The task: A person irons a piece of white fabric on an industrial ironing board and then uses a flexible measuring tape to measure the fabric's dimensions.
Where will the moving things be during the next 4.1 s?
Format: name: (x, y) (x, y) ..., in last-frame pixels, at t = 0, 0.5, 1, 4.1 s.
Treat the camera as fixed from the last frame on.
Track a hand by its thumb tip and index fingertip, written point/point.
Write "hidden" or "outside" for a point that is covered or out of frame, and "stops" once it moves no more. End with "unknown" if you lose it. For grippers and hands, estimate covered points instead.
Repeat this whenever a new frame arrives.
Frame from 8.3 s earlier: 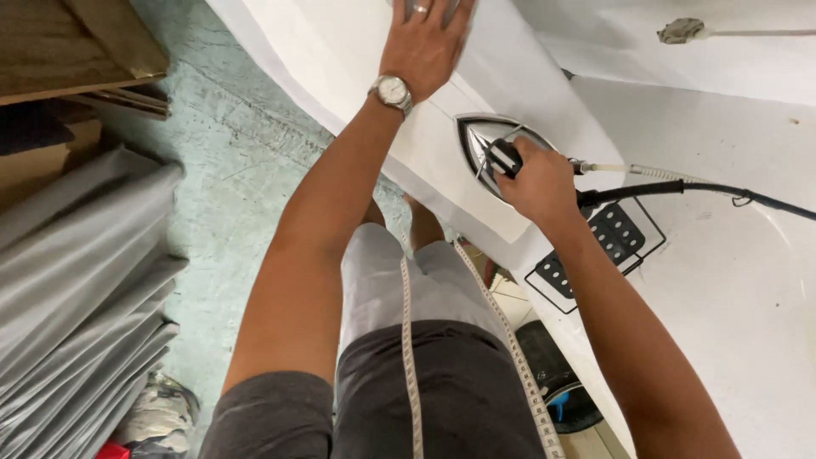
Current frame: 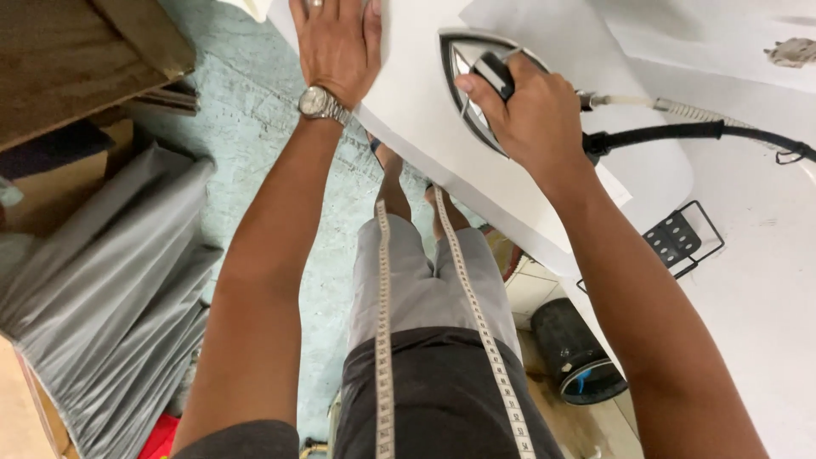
steam iron with black handle: (507, 97) (550, 127) (570, 144) (590, 157)
right hand: (461, 80)/(510, 89) (505, 120)/(542, 116) (532, 145)/(577, 146) (557, 170)/(594, 160)

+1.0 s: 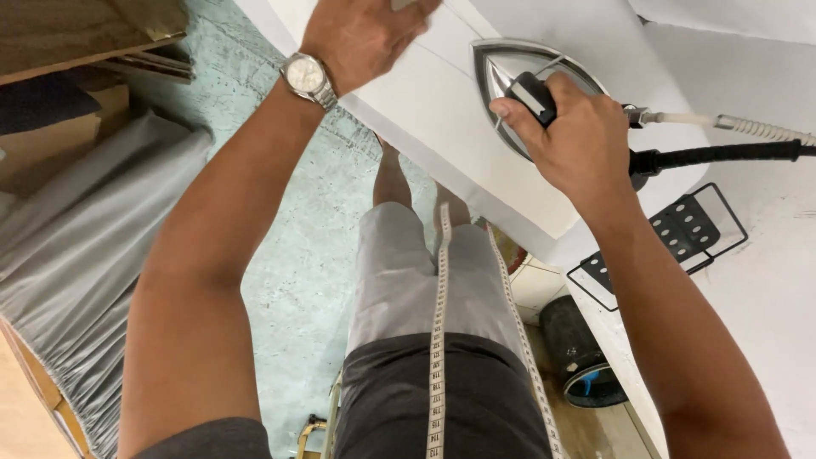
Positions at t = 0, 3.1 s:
steam iron with black handle: (546, 107) (572, 125)
right hand: (499, 106)/(556, 111) (531, 139)/(580, 129)

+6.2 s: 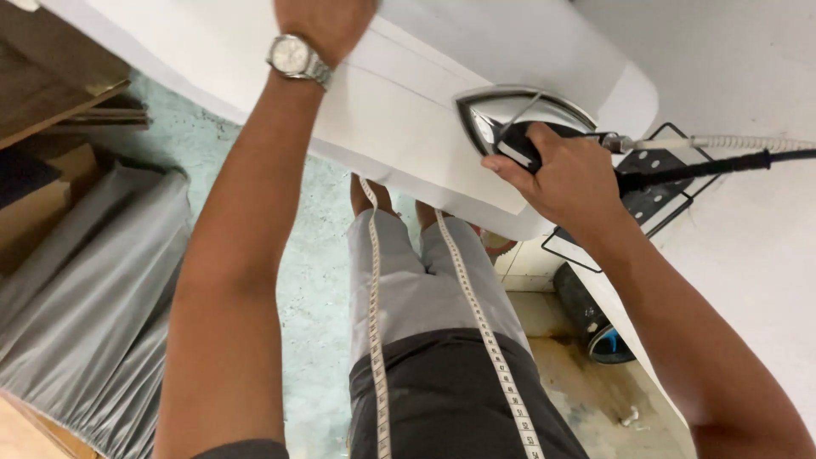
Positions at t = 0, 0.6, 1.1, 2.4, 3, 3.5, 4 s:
steam iron with black handle: (529, 135) (547, 144) (546, 147) (576, 185) (549, 153) (553, 140) (581, 165)
right hand: (491, 162)/(533, 145) (511, 173)/(554, 163) (509, 177)/(558, 160) (568, 183)/(594, 200) (522, 161)/(558, 153) (512, 150)/(558, 138) (571, 161)/(605, 146)

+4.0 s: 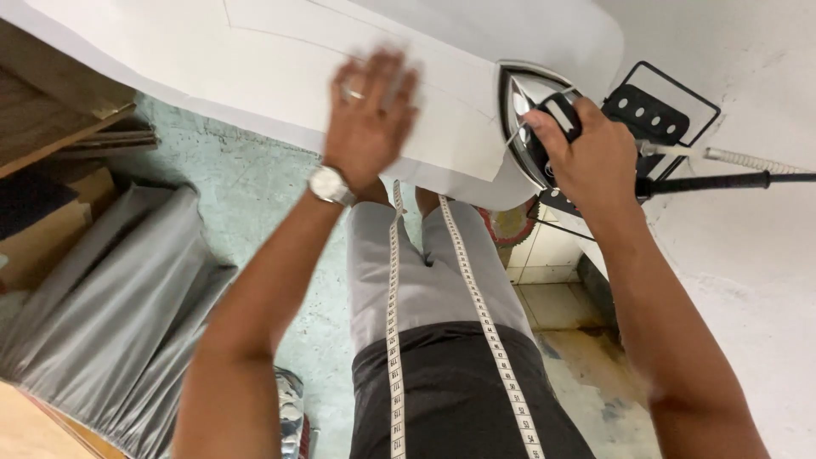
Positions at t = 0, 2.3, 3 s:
steam iron with black handle: (551, 125) outside outside
left hand: (417, 103)/(416, 63) outside unknown
right hand: (533, 119)/(579, 104) outside outside

